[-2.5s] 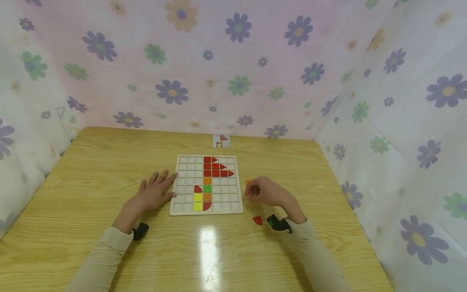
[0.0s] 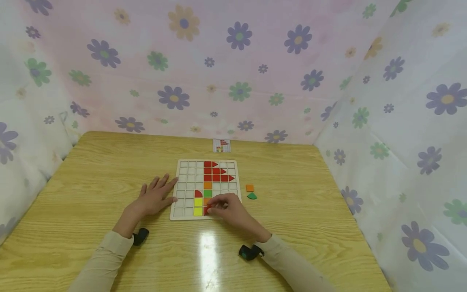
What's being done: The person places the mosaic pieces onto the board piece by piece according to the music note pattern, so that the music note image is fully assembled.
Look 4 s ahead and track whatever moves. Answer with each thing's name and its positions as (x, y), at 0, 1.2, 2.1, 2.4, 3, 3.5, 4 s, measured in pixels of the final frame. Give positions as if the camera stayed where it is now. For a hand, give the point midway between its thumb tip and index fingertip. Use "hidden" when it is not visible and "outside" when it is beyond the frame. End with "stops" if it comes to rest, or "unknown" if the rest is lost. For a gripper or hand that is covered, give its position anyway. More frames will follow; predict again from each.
red quarter-circle tile: (209, 206) (191, 194) stops
right hand: (211, 210) (194, 190) (194, 192) (194, 192) (197, 187) (214, 173) (249, 182)

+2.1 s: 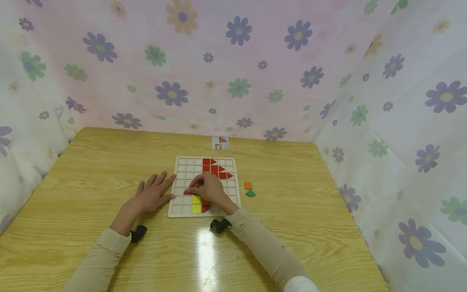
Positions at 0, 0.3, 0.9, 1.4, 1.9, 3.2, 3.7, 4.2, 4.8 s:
orange square tile: (248, 185) (248, 185) (248, 185) (248, 185) (248, 185) (242, 182) (215, 191) (195, 200) (189, 197)
right hand: (192, 190) (192, 190) (195, 184) (213, 170) (247, 180) (245, 182) (220, 192) (199, 200) (194, 197)

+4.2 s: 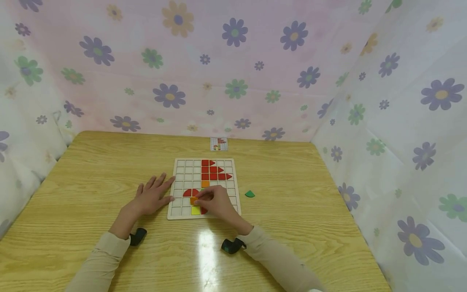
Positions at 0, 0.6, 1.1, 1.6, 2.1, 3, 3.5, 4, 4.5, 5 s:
green quarter-circle tile: (250, 194) (250, 194) (250, 194) (250, 194) (250, 194) (250, 194) (250, 194) (250, 193) (246, 192) (231, 193)
right hand: (198, 201) (193, 198) (192, 200) (191, 201) (191, 199) (242, 189) (254, 195) (254, 195) (252, 194) (236, 194)

